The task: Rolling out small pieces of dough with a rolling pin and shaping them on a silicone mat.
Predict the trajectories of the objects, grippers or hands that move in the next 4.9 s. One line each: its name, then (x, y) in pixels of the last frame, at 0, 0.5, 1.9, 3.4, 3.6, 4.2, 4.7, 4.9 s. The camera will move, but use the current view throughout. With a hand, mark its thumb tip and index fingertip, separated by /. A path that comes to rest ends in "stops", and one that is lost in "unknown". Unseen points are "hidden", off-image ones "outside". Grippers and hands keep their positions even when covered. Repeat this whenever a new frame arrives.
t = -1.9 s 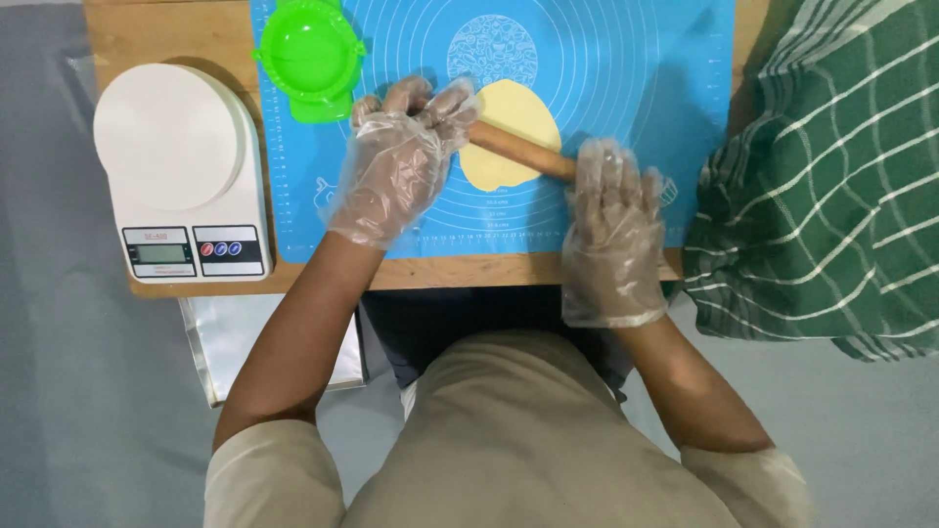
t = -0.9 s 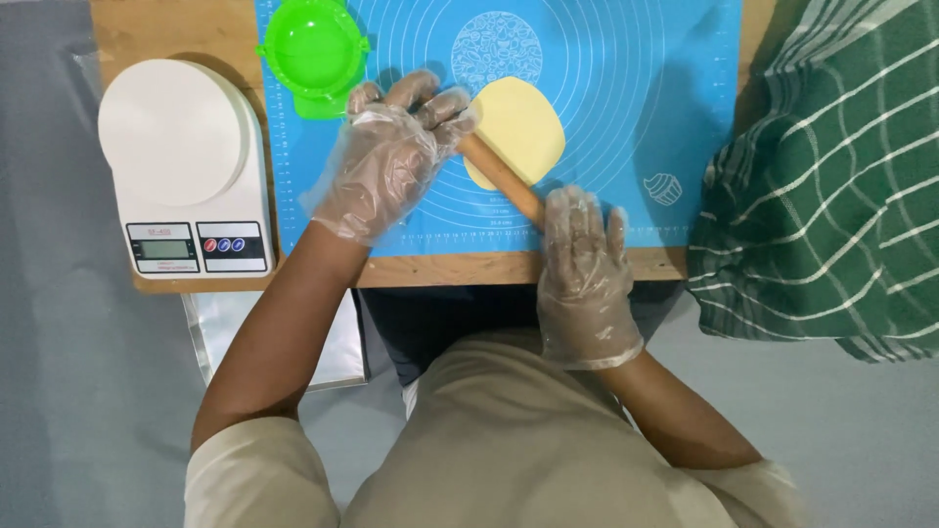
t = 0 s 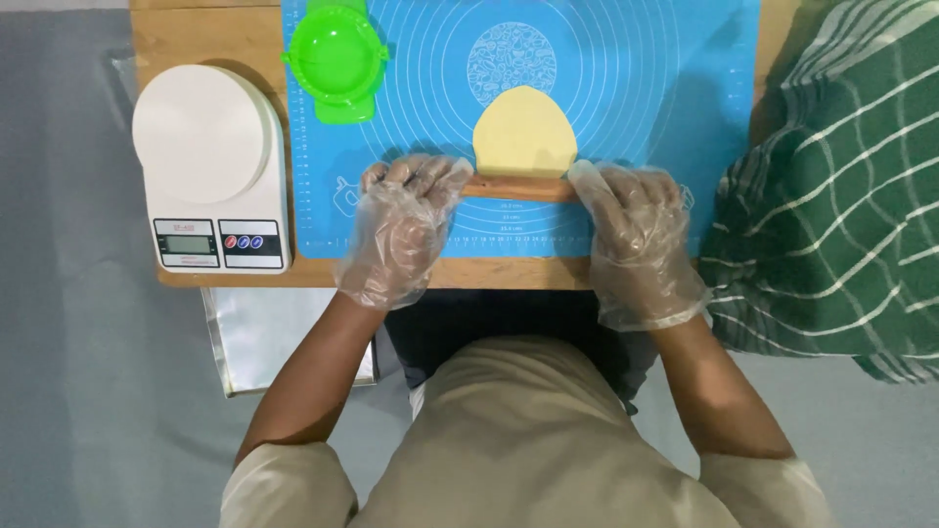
wooden rolling pin: (525, 188) (531, 135) (526, 138) (557, 149) (550, 170) (545, 168) (529, 163) (533, 158)
left hand: (466, 207)/(474, 148) (433, 154)/(469, 106) (479, 233)/(475, 214) (447, 171)/(439, 157) (465, 192)/(444, 196) (466, 146)/(452, 143) (450, 147)/(463, 121) (461, 162)/(462, 139)
right hand: (585, 212)/(573, 165) (624, 153)/(582, 110) (557, 127)/(519, 86) (584, 155)/(572, 114) (601, 181)/(569, 145) (599, 188)/(588, 160) (588, 193)/(556, 170) (582, 183)/(584, 142)

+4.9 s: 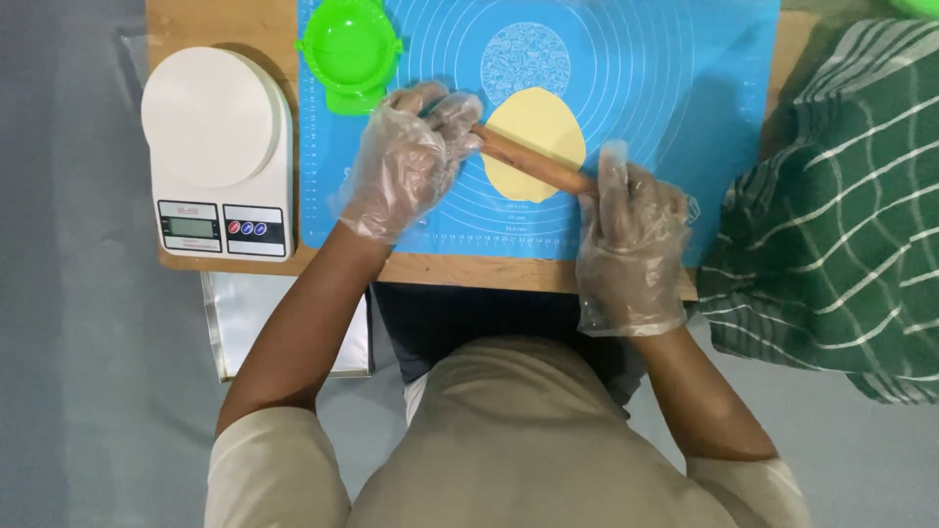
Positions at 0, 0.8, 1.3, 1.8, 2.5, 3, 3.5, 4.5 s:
wooden rolling pin: (543, 167) (536, 131) (545, 121) (559, 127) (541, 164) (538, 177) (553, 128) (553, 127)
left hand: (471, 167)/(473, 143) (405, 133)/(428, 106) (464, 142)/(459, 107) (454, 164)/(431, 135) (434, 114)/(446, 111) (486, 148)/(502, 121) (465, 91)/(468, 70) (459, 99)/(478, 64)
right hand: (591, 196)/(596, 156) (588, 130)/(593, 88) (609, 116)/(606, 86) (628, 125)/(609, 84) (594, 206)/(608, 182) (593, 230)/(594, 196) (622, 149)/(627, 105) (630, 176)/(597, 139)

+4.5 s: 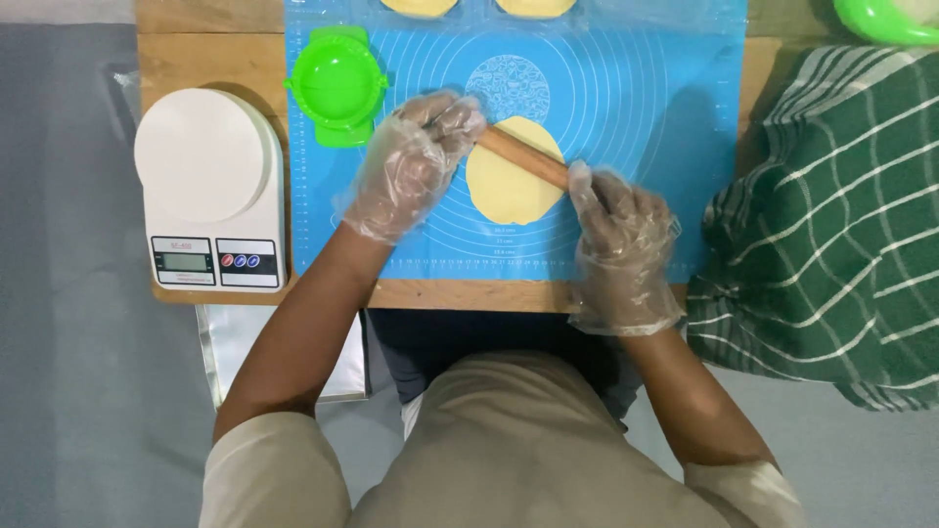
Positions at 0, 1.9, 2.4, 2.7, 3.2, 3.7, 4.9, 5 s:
wooden rolling pin: (531, 158) (523, 156) (526, 167) (526, 190) (516, 212) (501, 228) (675, 156) (675, 156)
flat round of yellow dough: (515, 170) (515, 170) (515, 170) (515, 170) (515, 170) (515, 170) (524, 182) (521, 192)
left hand: (439, 135)/(456, 102) (445, 189)/(466, 149) (409, 134)/(427, 119) (452, 182)/(470, 158) (457, 204)/(455, 177) (457, 217)/(439, 179) (518, 142)/(511, 131) (520, 150)/(510, 135)
right hand: (609, 200)/(574, 169) (581, 174)/(590, 111) (595, 188)/(607, 142) (577, 250)/(588, 208) (562, 275)/(572, 238) (579, 265)/(560, 234) (543, 168)/(548, 114) (520, 165)/(513, 108)

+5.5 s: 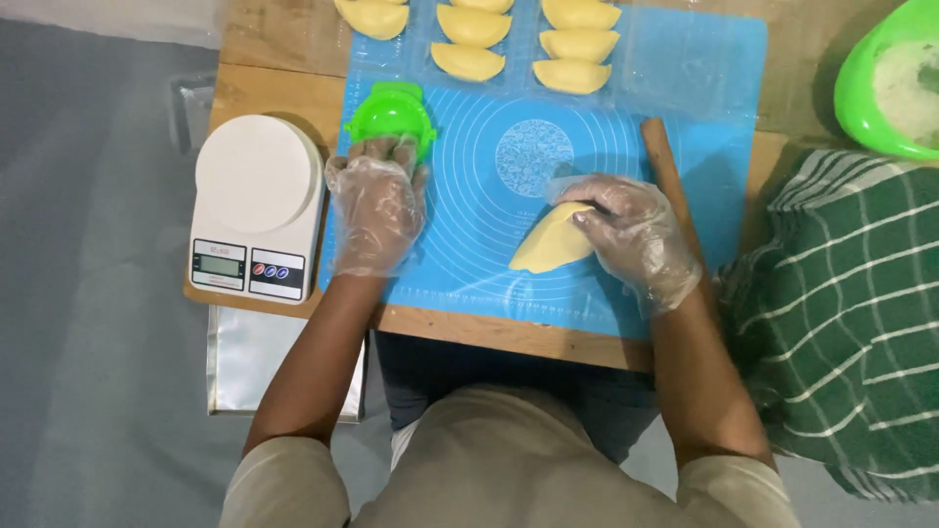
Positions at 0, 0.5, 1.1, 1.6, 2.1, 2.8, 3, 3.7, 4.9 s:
flat round of yellow dough: (558, 239) (660, 186) (582, 192) (556, 189) (553, 182) stops
green dumpling mold: (392, 129) (550, 181) (545, 187) stops
left hand: (425, 175)/(411, 147) (564, 231)/(559, 209) (549, 167)/(551, 159) (524, 156)/(529, 161) (523, 151)/(529, 151) (518, 153)/(521, 155) (525, 159)/(526, 162) (525, 164)/(525, 163) (507, 191)/(513, 160)
right hand: (567, 210)/(559, 198) (677, 169)/(680, 151) (618, 178)/(617, 156) (589, 167)/(581, 171) (580, 160)/(581, 162) (579, 155)/(578, 159) (580, 152)/(582, 158) (582, 153)/(582, 158) (583, 162)/(581, 160)

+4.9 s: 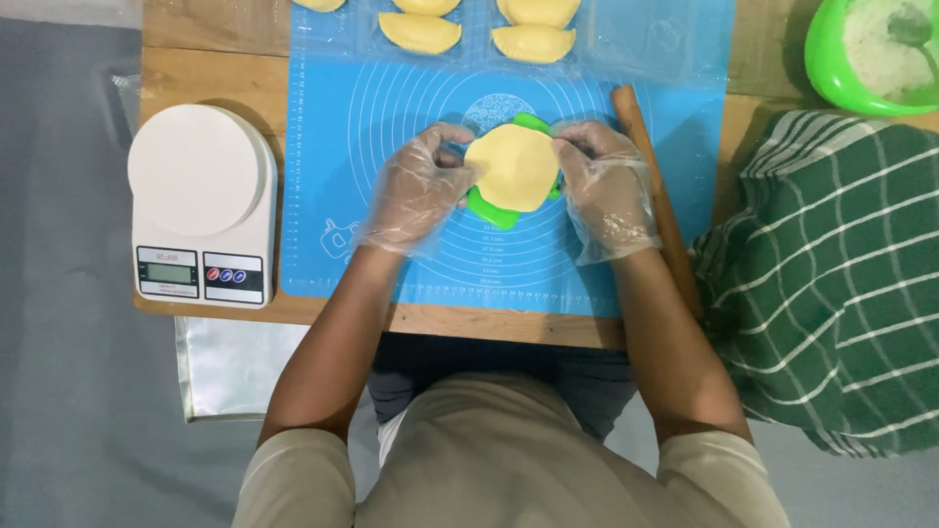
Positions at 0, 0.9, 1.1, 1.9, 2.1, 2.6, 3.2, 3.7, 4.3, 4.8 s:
flat round of yellow dough: (514, 167) (503, 169) (502, 167) (503, 166) (502, 168) (504, 170) (449, 158) (365, 170) (497, 146) (504, 188)
green dumpling mold: (512, 172) (512, 172) (512, 172) (512, 172) (512, 172) (512, 172) (512, 172) (388, 170) (372, 166) (372, 166)
left hand: (469, 177)/(473, 142) (466, 184)/(465, 148) (460, 188)/(460, 151) (493, 197)/(475, 179) (501, 198)/(482, 183) (485, 159)/(479, 131) (425, 128)/(429, 133) (340, 132)/(346, 140) (497, 107)/(499, 117) (494, 230)/(502, 216)
right hand: (547, 140)/(546, 139) (511, 219)/(510, 187) (512, 216)/(512, 202) (516, 212)/(520, 216) (527, 206)/(531, 189) (527, 145)/(538, 143) (544, 152)/(552, 135) (436, 200)/(420, 138) (505, 165)/(519, 121) (575, 202)/(555, 188)

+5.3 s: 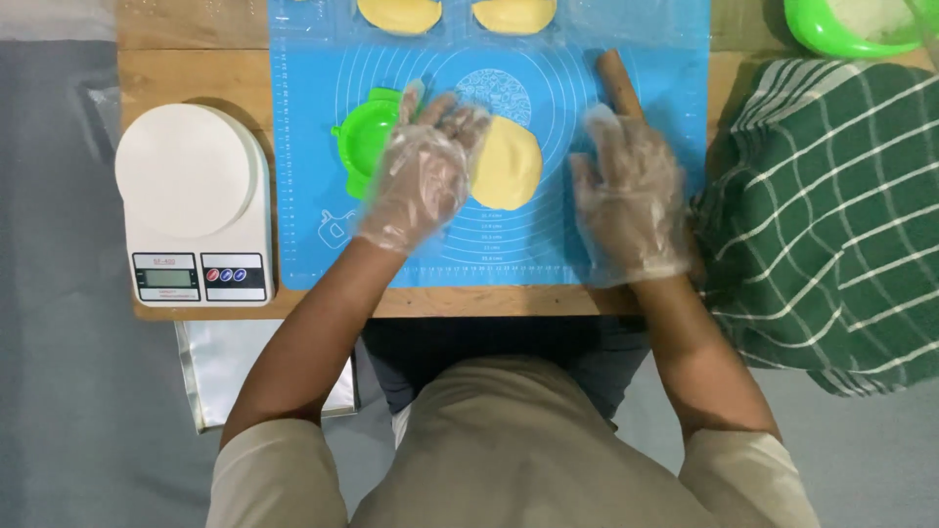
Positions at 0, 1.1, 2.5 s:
flat round of yellow dough: (503, 163) (506, 182) (509, 158)
left hand: (451, 116)/(470, 90) (513, 174)/(517, 142) (513, 189)/(519, 124)
right hand: (580, 153)/(594, 116) (526, 166)/(526, 167) (617, 153)/(630, 112)

